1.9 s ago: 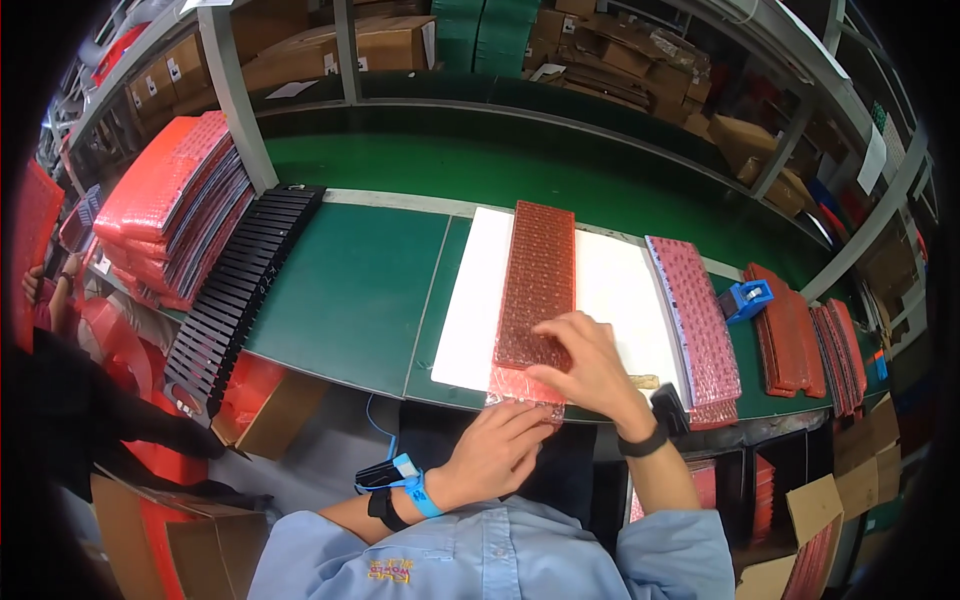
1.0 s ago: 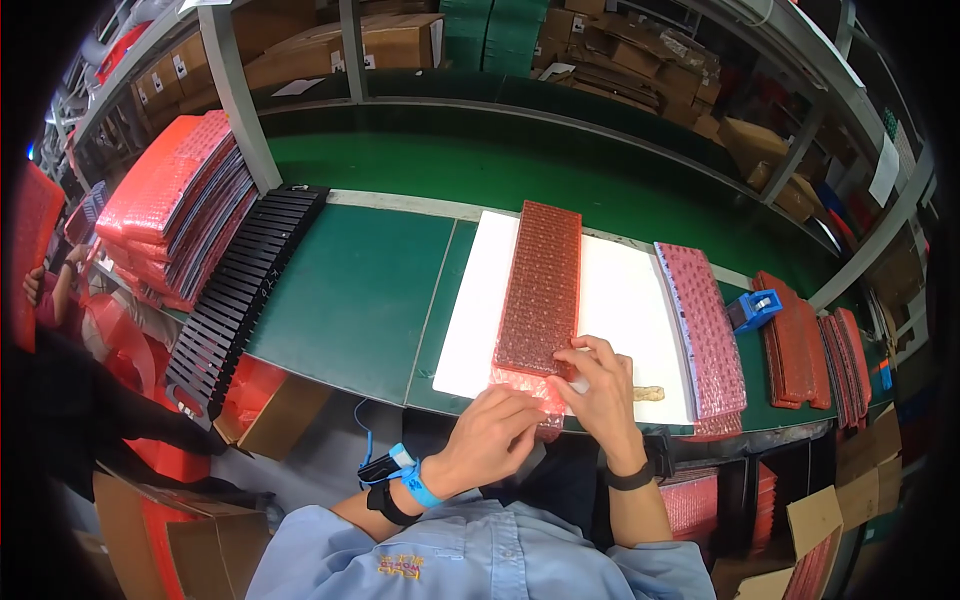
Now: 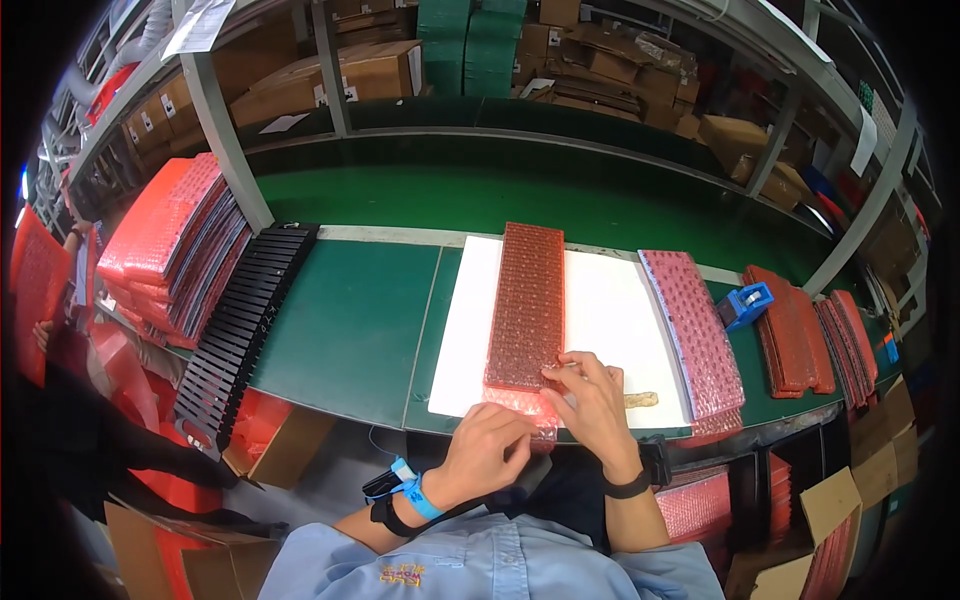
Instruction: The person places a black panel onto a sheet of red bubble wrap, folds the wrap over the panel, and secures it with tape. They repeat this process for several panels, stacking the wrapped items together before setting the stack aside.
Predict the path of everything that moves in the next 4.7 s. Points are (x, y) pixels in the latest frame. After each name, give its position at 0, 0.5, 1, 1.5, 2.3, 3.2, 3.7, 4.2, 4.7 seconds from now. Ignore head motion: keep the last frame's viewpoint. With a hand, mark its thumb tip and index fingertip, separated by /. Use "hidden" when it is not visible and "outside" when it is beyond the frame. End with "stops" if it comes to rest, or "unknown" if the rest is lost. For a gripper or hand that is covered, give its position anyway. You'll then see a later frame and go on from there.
left hand: (524, 436)/(531, 431) (488, 365)/(499, 336) (494, 315)/(491, 272) (524, 322)/(507, 269) (542, 324)/(498, 265) (532, 340)/(514, 274) (516, 386)/(540, 347) (511, 393)/(537, 370) (508, 371)/(533, 345)

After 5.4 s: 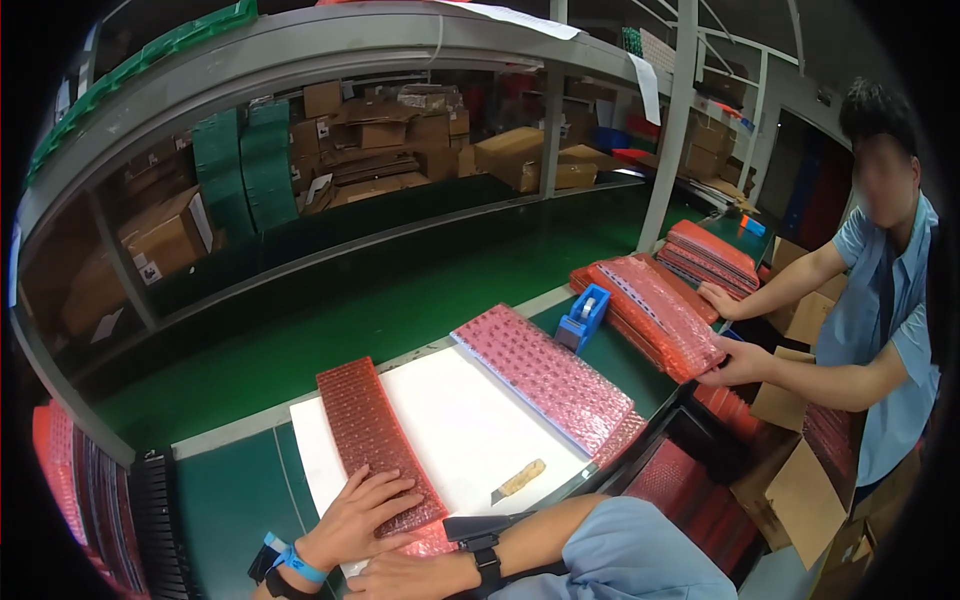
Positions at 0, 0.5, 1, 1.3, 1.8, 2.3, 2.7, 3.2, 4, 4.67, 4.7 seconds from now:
left hand: (415, 543)/(420, 498) (408, 534)/(418, 497) (413, 530)/(421, 491) (415, 525)/(423, 488) (422, 520)/(430, 483) (427, 520)/(431, 488) (426, 526)/(432, 487) stops
right hand: outside outside outside outside outside outside outside (319, 476)/(309, 463) outside stops

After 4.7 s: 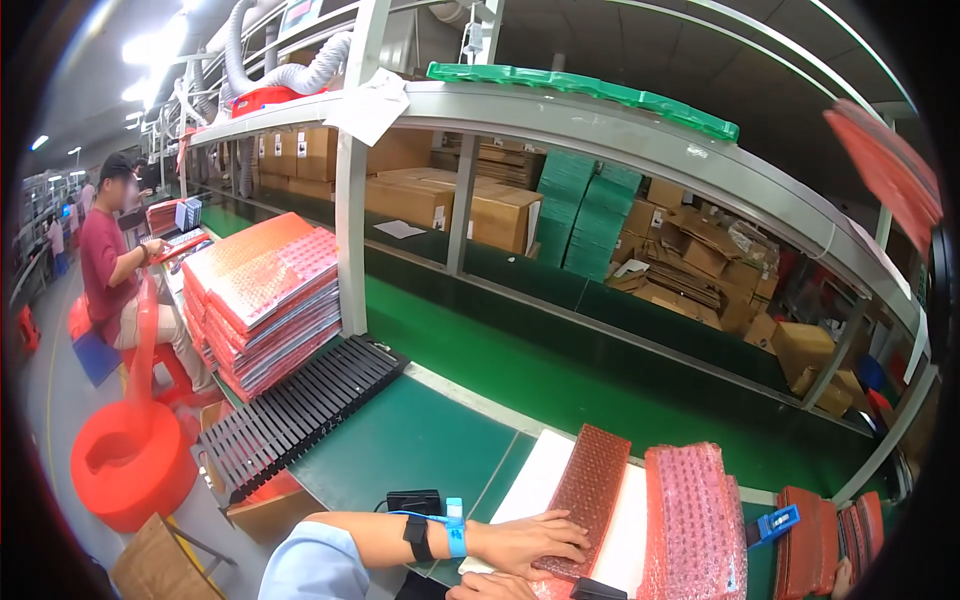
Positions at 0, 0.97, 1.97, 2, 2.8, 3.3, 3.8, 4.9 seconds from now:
left hand: (542, 575)/(582, 557) (569, 576)/(595, 557) (572, 575)/(597, 556) unknown

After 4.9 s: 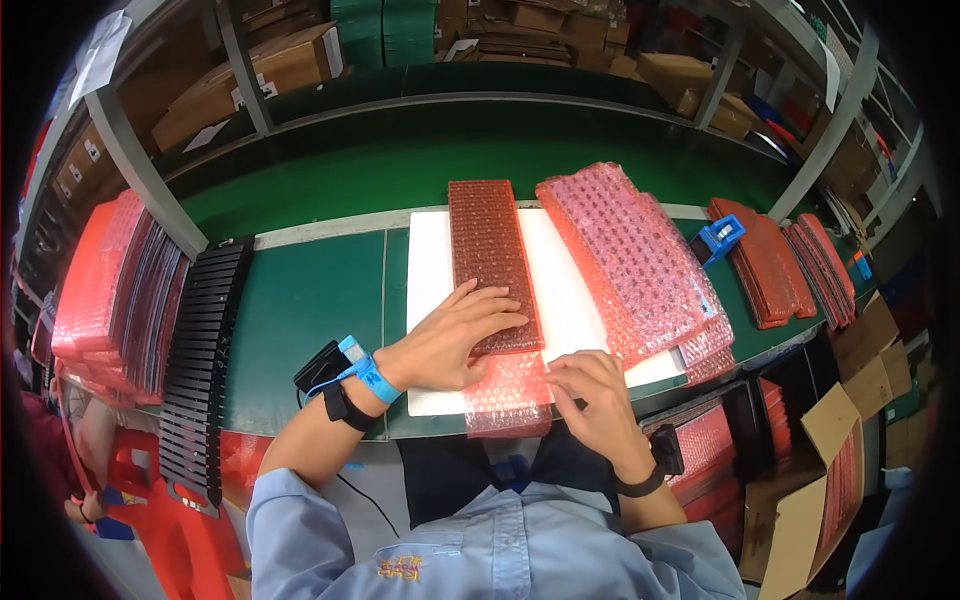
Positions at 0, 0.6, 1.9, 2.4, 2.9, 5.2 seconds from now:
right hand: (556, 390)/(551, 380) (525, 411)/(518, 399) (529, 414)/(519, 413) (527, 413)/(513, 406) (529, 416)/(512, 407) (818, 538)/outside

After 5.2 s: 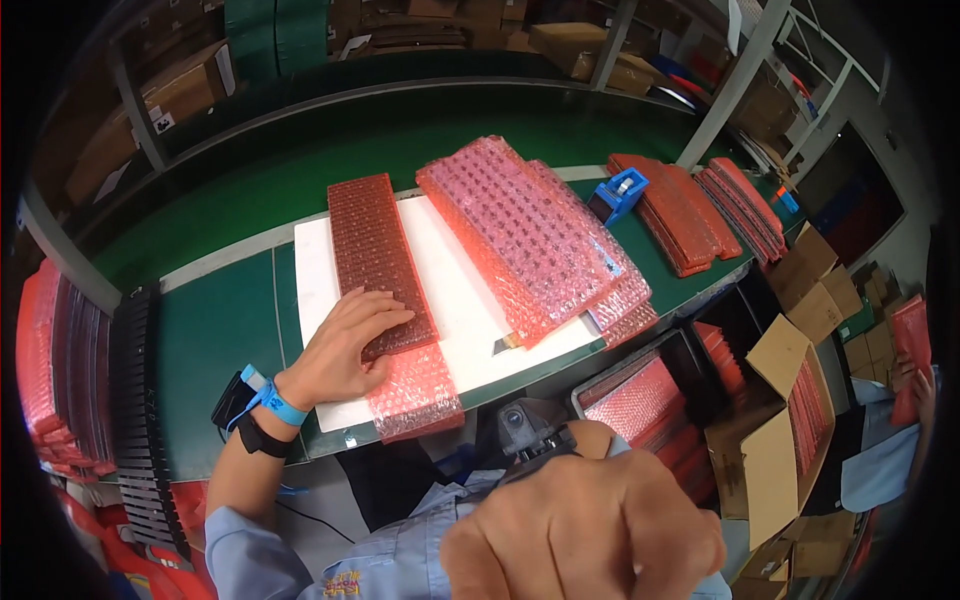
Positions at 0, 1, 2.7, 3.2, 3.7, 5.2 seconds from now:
bundle of panels in loose pink-red bubble wrap: (521, 234) (521, 234) (521, 234) (521, 234) (521, 234) (457, 231)
right hand: (762, 559)/outside outside outside (443, 460)/(449, 460) (624, 268)/(638, 263) (498, 316)/(516, 273)

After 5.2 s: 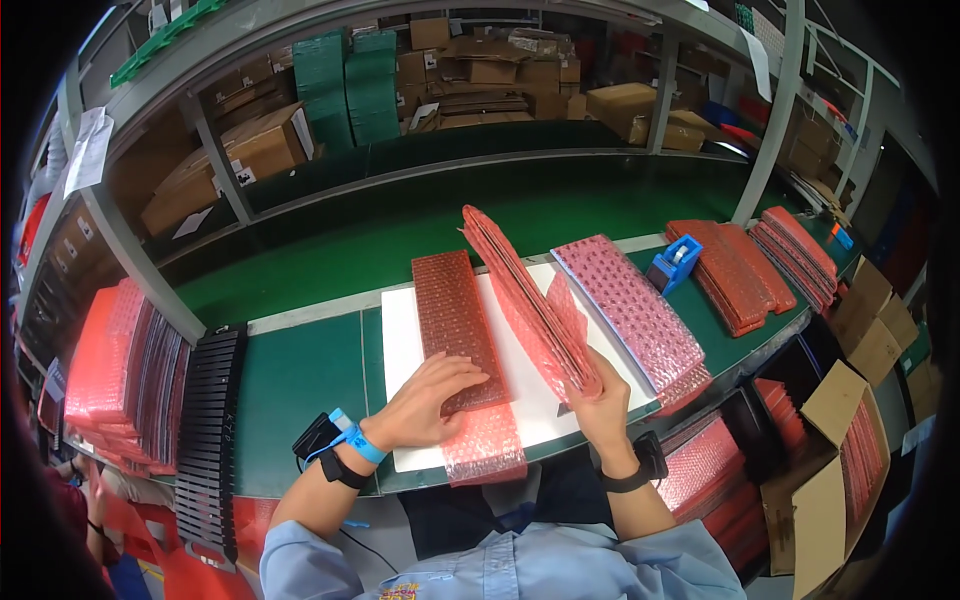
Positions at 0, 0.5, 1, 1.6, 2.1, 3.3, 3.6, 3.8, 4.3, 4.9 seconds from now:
bundle of panels in loose pink-red bubble wrap: (528, 304) (516, 311) (510, 318) (514, 312) (502, 328) (472, 293) (453, 303) (403, 326) (263, 418) (284, 409)
right hand: (562, 381)/(580, 343) (553, 386)/(570, 350) (552, 394)/(561, 355) (557, 394)/(561, 350) (545, 398)/(546, 359) (547, 351)/(564, 321) (503, 352)/(512, 332) (437, 365)/(443, 349) (272, 419)/(279, 413) (289, 390)/(290, 380)

